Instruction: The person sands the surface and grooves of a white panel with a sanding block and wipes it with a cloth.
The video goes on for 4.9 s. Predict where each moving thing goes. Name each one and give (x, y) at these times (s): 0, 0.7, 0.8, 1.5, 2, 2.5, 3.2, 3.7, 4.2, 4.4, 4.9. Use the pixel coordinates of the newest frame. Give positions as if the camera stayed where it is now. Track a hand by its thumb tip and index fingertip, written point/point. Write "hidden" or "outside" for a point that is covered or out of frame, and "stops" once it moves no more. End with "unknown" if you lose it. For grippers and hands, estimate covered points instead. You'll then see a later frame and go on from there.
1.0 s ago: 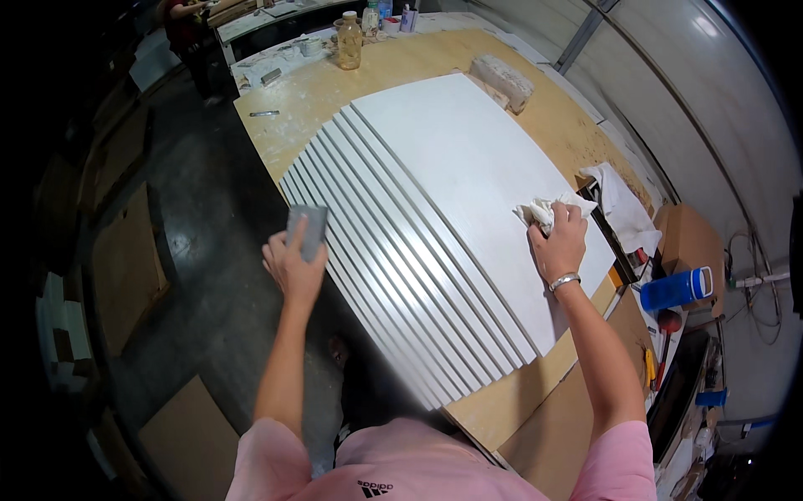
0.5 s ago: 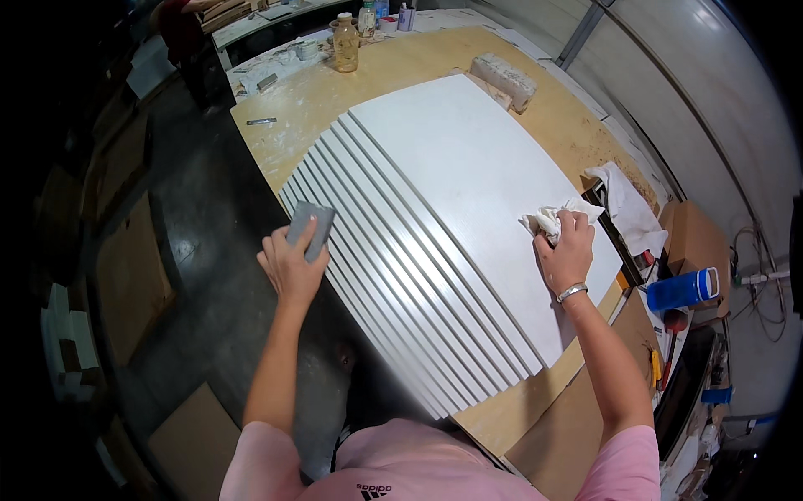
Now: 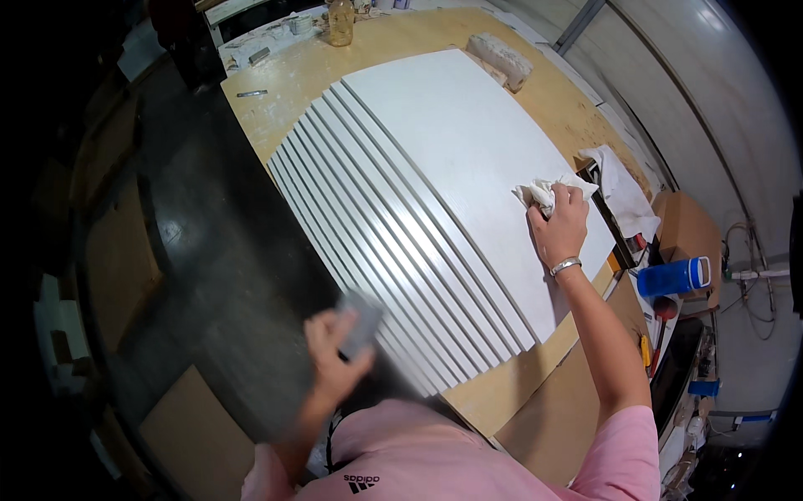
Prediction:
gray sanding block: (359, 323) (290, 191) (277, 168) (336, 275) (420, 393) (421, 404) (395, 335) (378, 286) (271, 132) (303, 97) (313, 99)
crumpled white wiping cloth: (550, 194) (552, 197) (552, 199) (553, 199) (549, 191) (533, 173) (541, 184) (547, 193) (555, 212) (562, 218) (565, 220)
left hand: (364, 350)/(353, 315) (299, 214)/(284, 180) (286, 187)/(269, 157) (337, 303)/(334, 270) (413, 414)/(420, 397) (415, 428)/(421, 407) (555, 447)/(572, 400) (380, 312)/(355, 278) (275, 149)/(261, 128) (299, 112)/(289, 90) (246, 122)/(247, 118)
right hand: (536, 208)/(552, 188) (540, 214)/(554, 194) (541, 215)/(555, 196) (541, 213)/(555, 195) (535, 203)/(552, 187) (517, 187)/(536, 163) (539, 186)/(555, 168) (536, 206)/(554, 187) (545, 225)/(561, 205) (551, 232)/(567, 213) (555, 227)/(573, 212)

